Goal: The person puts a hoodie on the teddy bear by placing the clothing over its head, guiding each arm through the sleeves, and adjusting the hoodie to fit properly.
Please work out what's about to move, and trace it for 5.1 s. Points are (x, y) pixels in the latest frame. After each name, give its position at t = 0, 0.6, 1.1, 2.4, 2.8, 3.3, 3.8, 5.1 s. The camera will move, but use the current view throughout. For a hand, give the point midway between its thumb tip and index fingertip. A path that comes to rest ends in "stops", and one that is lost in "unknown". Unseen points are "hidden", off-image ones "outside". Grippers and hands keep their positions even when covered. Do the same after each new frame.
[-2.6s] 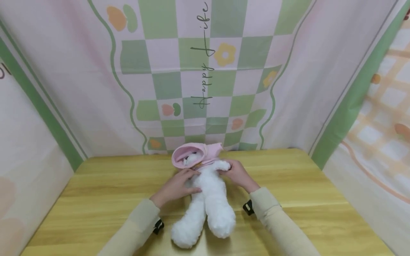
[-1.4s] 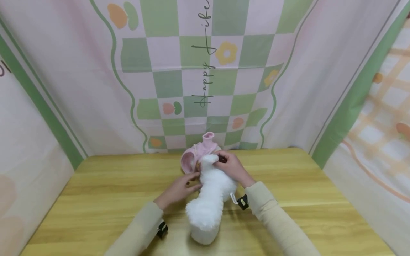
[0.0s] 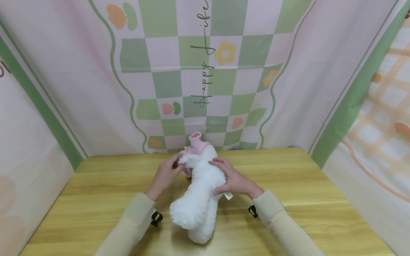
pink hoodie: (194, 148) (189, 146) (187, 150) (182, 157) (182, 156) (193, 152) (197, 157) (198, 165)
left hand: (192, 160) (195, 159) (198, 166) (211, 183) (209, 184) (206, 170) stops
right hand: (219, 177) (219, 176) (218, 175) (221, 154) (219, 156) (218, 159) (216, 160) (212, 164)

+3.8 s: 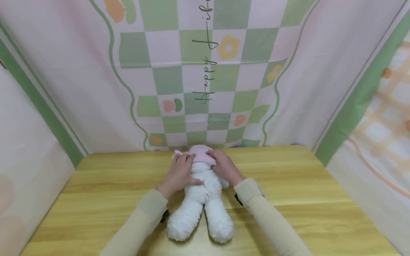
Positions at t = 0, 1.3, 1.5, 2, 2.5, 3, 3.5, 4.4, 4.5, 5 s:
white teddy bear: (204, 183) (205, 188) (206, 188) (206, 188) (205, 195) stops
pink hoodie: (199, 155) (200, 163) (200, 164) (201, 166) (200, 168) (200, 172) (200, 171) (204, 171) stops
right hand: (218, 158) (214, 162) (214, 163) (215, 160) (217, 165) (214, 169) (212, 169) (212, 161) (212, 161) (220, 158)

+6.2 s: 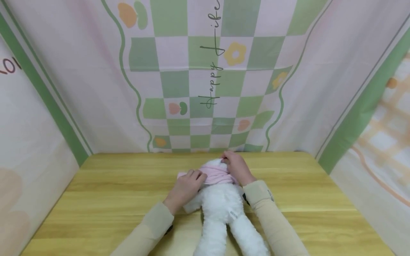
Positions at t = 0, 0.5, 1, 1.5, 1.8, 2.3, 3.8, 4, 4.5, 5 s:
white teddy bear: (222, 203) (221, 202) (219, 203) (214, 200) (214, 195) (214, 195) (215, 192) (211, 191) (207, 185) (208, 185)
pink hoodie: (215, 175) (216, 175) (214, 177) (211, 173) (213, 169) (211, 169) (210, 165) (207, 165) (208, 165) (210, 164)
left hand: (212, 177) (216, 176) (215, 170) (214, 166) (215, 163) (212, 164) (207, 164) (203, 166) (202, 163) (209, 163)
right hand: (230, 160) (224, 161) (219, 163) (223, 160) (226, 157) (224, 155) (221, 152) (219, 150) (219, 147) (230, 161)

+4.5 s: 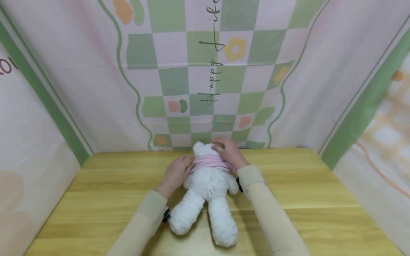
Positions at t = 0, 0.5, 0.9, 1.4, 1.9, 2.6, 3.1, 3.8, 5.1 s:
left hand: (203, 161) (210, 161) (225, 181) (218, 181) (217, 180) (220, 175) (222, 180) (214, 179) (209, 175)
right hand: (220, 145) (231, 159) (229, 167) (227, 165) (227, 165) (225, 166) (228, 180) (229, 180) (226, 176)

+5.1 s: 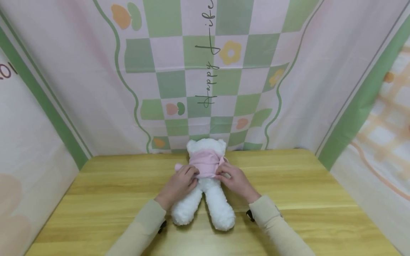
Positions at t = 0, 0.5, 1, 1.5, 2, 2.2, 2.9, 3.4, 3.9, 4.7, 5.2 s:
left hand: (207, 176) (207, 173) (212, 175) (209, 177) (204, 181) (205, 181) (200, 178) (199, 187) (203, 162) (207, 160) (208, 163)
right hand: (224, 177) (225, 171) (221, 176) (219, 179) (223, 179) (226, 183) (223, 174) (213, 172) (224, 153) (222, 162) (219, 160)

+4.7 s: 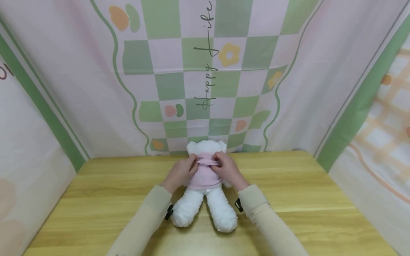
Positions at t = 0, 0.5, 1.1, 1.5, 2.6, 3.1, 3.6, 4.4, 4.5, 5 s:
white teddy bear: (205, 181) (204, 181) (204, 184) (204, 184) (204, 184) (205, 181) (205, 180) (211, 180) (214, 179) (212, 184)
pink hoodie: (205, 171) (204, 172) (203, 175) (206, 175) (207, 173) (208, 170) (206, 165) (203, 161) (203, 161) (196, 166)
left hand: (206, 163) (206, 165) (206, 168) (211, 175) (213, 175) (214, 172) (213, 170) (211, 170) (212, 171) (203, 177)
right hand: (220, 164) (217, 162) (219, 169) (229, 172) (232, 189) (230, 179) (229, 172) (232, 157) (232, 157) (223, 160)

